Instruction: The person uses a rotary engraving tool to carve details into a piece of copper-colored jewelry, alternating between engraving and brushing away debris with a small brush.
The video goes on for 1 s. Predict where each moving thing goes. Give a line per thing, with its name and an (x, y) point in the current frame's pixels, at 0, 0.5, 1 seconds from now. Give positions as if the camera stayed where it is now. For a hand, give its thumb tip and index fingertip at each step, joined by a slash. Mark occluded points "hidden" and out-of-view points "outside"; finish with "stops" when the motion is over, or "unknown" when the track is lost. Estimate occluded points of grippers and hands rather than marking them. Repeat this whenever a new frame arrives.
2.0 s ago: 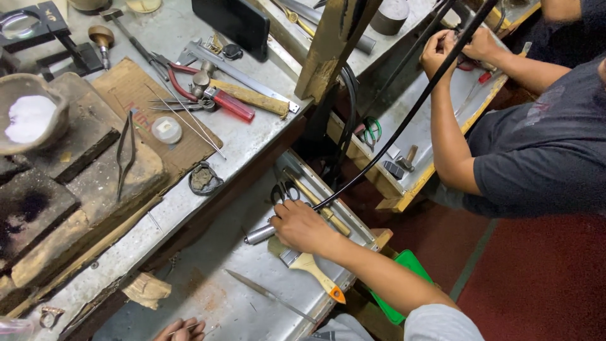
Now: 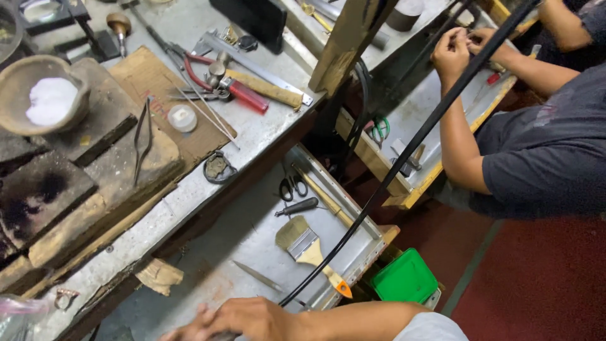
silver rotary tool handpiece with black flexible shaft: (227, 336) outside outside
left hand: (226, 335)/(209, 339) outside outside
right hand: outside/(203, 333) (322, 245)/(316, 239) (311, 210)/(300, 199)

